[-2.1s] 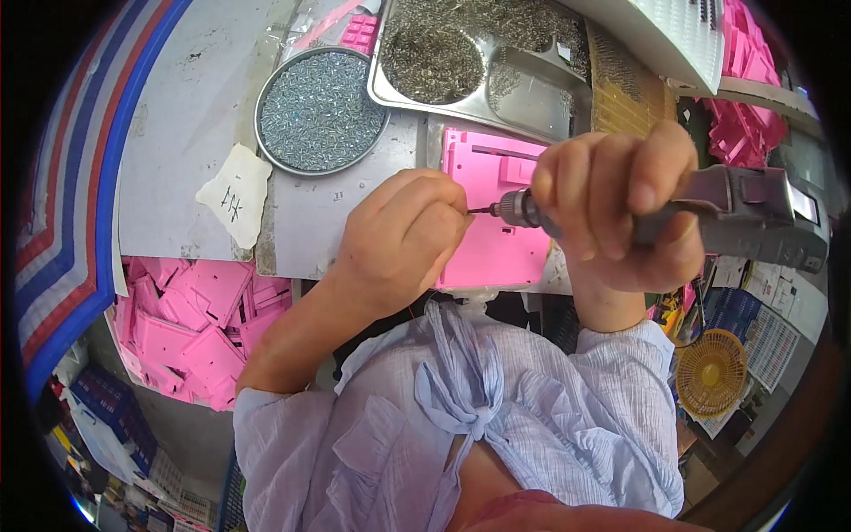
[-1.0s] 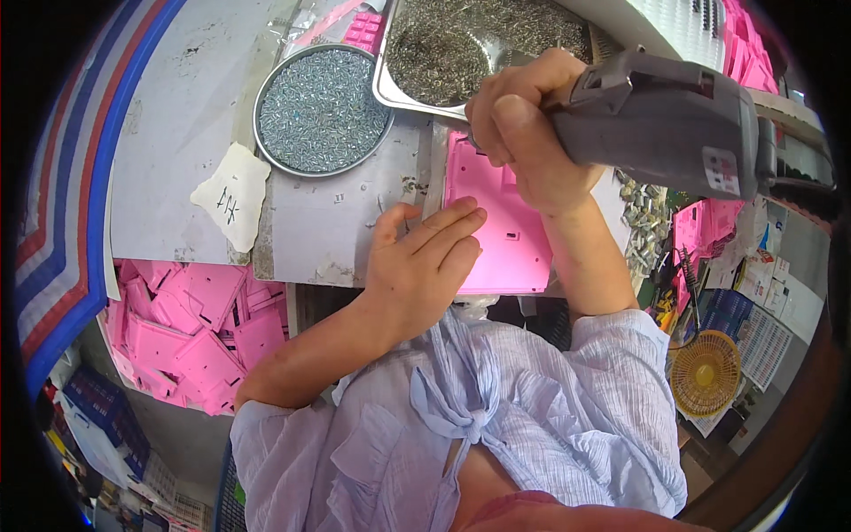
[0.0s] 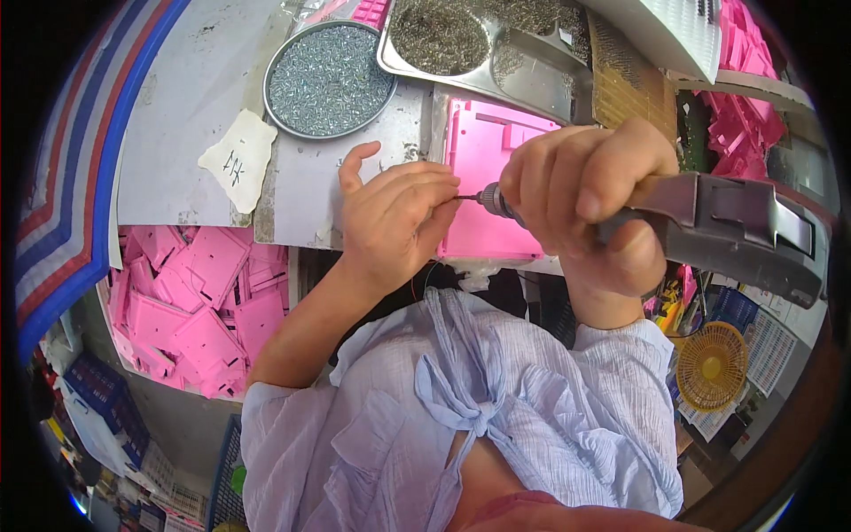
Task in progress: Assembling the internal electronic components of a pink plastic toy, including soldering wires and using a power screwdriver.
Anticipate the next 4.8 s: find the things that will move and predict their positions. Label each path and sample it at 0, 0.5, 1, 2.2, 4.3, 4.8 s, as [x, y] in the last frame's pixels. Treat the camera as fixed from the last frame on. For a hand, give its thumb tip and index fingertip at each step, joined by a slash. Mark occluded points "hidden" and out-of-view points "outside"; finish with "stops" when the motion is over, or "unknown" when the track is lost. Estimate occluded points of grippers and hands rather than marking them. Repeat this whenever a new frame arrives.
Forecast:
gray power screwdriver: [691, 226] [630, 232] [667, 274] [676, 349] [731, 246] [733, 251]
left hand: [450, 202]/[451, 192] [322, 85]/[318, 79] [355, 94]/[345, 85] [446, 266]/[453, 246] [551, 137]/[543, 129] [315, 62]/[297, 57]
right hand: [658, 243]/[594, 190] [464, 233]/[492, 221] [626, 290]/[572, 243] [678, 340]/[626, 325] [691, 233]/[682, 217] [689, 239]/[683, 217]

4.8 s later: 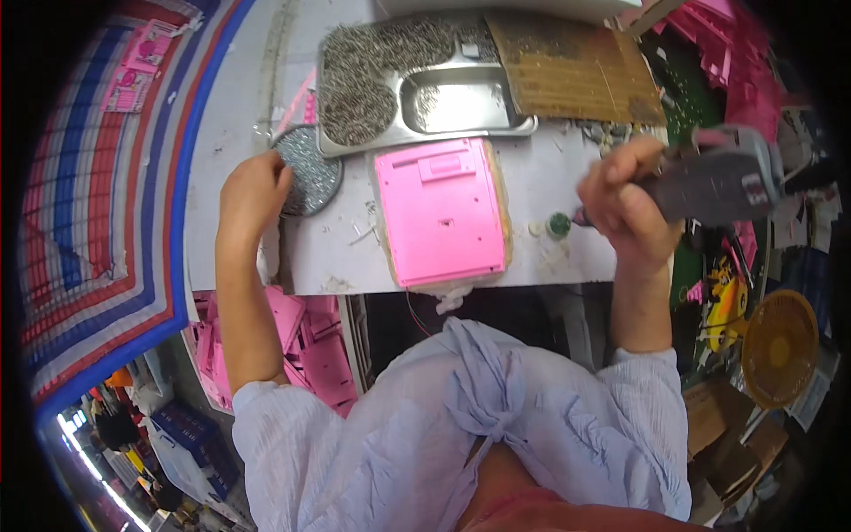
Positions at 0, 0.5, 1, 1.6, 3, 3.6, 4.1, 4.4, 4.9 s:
gray power screwdriver: [698, 186] [636, 138] [664, 167] [682, 214] [628, 72] [686, 54] [698, 68] [715, 75] [171, 5]
pink toy with closed back cover: [441, 213] [441, 213] [441, 213] [441, 213] [259, 382] [236, 355] hidden hidden hidden
blue crate with striped lining: [106, 193] [106, 193] [106, 193] [106, 193] [106, 193] [106, 193] [85, 187] [74, 189] [86, 190]
left hand: [290, 160]/[280, 159] [447, 242]/[457, 215] [449, 241]/[456, 216] [450, 238]/[458, 215] [250, 400]/[238, 411] [226, 355]/[228, 357] [244, 62]/[230, 60] [85, 206]/[54, 259] [80, 348]/[71, 358]
right hand: [618, 196]/[613, 174] [532, 136]/[536, 133] [556, 170]/[544, 153] [580, 220]/[569, 196] [614, 46]/[598, 20] [620, 61]/[621, 25] [635, 69]/[653, 25] [678, 80]/[698, 39] unknown

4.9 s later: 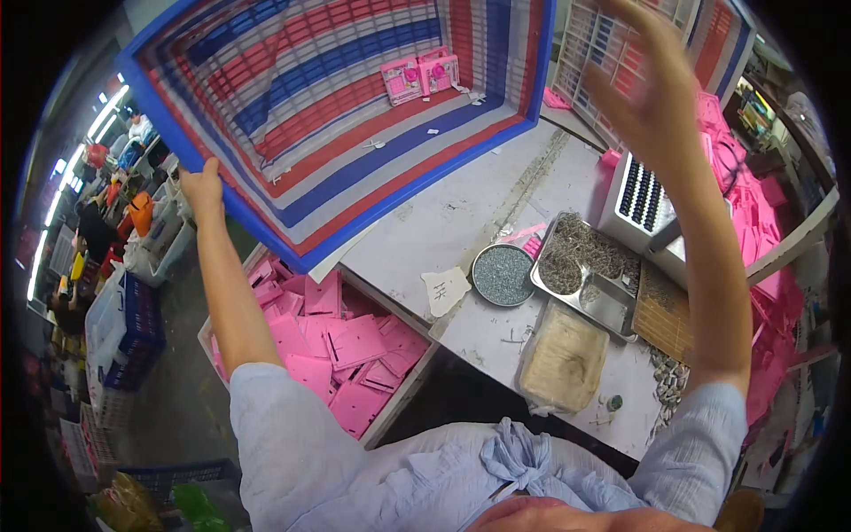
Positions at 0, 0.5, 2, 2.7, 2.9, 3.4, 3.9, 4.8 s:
blue crate with striped lining: [346, 100] [322, 106] [340, 101] [508, 196] stops
pink toy shell with circuit board: [402, 81] [402, 81] [402, 81] [510, 204] [539, 159] [603, 285] [557, 359] [576, 393]
left hand: [212, 159]/[194, 149] [220, 175]/[201, 160] [209, 183]/[188, 176] [290, 230]/[250, 222] [395, 267]/[395, 245] [437, 260]/[439, 251] [529, 371]/[532, 342] [575, 373]/[601, 335]
right hand: [594, 64]/outside outside outside [516, 201]/[523, 194] [552, 148]/[557, 146] [614, 324]/[625, 313] [591, 390]/[595, 383] [609, 376]/[589, 373]

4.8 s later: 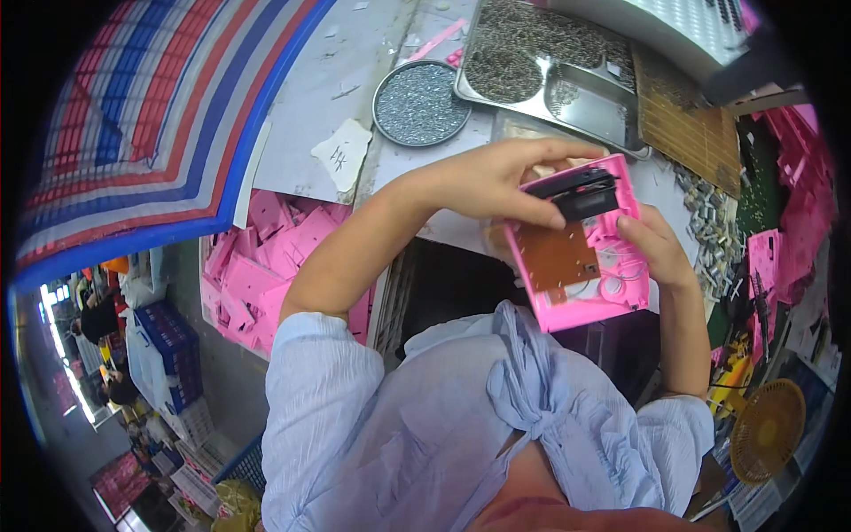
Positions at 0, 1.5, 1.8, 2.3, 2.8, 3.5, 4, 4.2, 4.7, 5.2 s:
pink toy shell with circuit board: [578, 243] [556, 206] stops
small silver motor: hidden [598, 271] [626, 166] [619, 157] [600, 161] [597, 156] [599, 133] [609, 140] [622, 134] [608, 110]
left hand: [561, 227]/[593, 155] [600, 117]/[615, 108] [614, 160]/[636, 145] [608, 151]/[606, 124] [590, 139]/[580, 124] [590, 144]/[570, 127] [593, 115]/[591, 107] [609, 125]/[608, 123] [617, 130]/[611, 124] [614, 98]/[602, 119]
right hand: [621, 220]/[590, 215] [599, 275]/[603, 266] [635, 180]/[628, 183] [631, 159]/[616, 180] [614, 166]/[619, 154] [609, 153]/[607, 165] [613, 149]/[622, 144] [616, 153]/[629, 153] [633, 120]/[624, 143] [629, 127]/[633, 115]

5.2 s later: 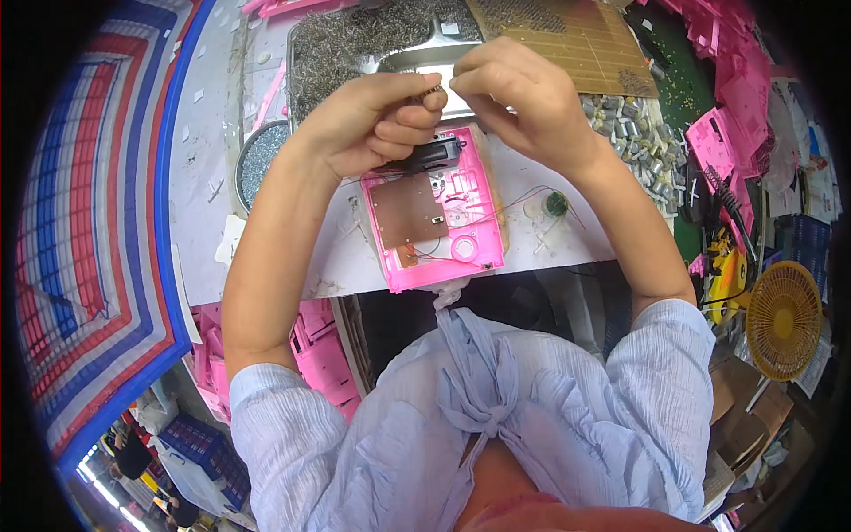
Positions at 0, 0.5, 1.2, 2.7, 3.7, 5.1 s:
small silver motor: [433, 90] [463, 72] hidden hidden hidden hidden
left hand: [436, 73]/[429, 106] [457, 69]/[451, 102] [409, 204]/[408, 195] [422, 226]/[422, 217] [432, 180]/[428, 171] [371, 226]/[368, 223]
right hand: [466, 96]/[459, 82] [471, 66]/[472, 79] [463, 193]/[452, 179] [452, 169]/[455, 163] [448, 173]/[448, 164] [452, 172]/[455, 166]

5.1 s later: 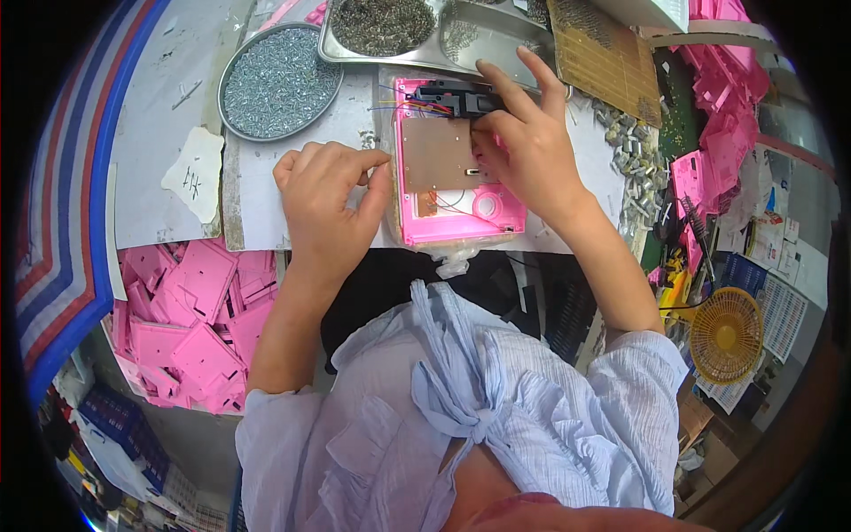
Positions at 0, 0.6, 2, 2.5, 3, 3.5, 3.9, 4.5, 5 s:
small round black speaker: hidden hidden hidden hidden hidden hidden outside [505, 197] [477, 206]
left hand: [385, 170]/[384, 166] [373, 171]/[371, 164] [381, 242]/[377, 240] [394, 288]/[401, 266] [396, 254]/[397, 239] [389, 263]/[393, 246] [388, 258]/[391, 242] [396, 250]/[400, 233] [396, 249]/[401, 230]
right hand: [483, 136]/[491, 130] [483, 146]/[486, 133] [444, 239]/[444, 211] [415, 250]/[418, 212] [669, 29]/[663, 24] outside outside [518, 197]/[516, 185] [487, 216]/[489, 199]

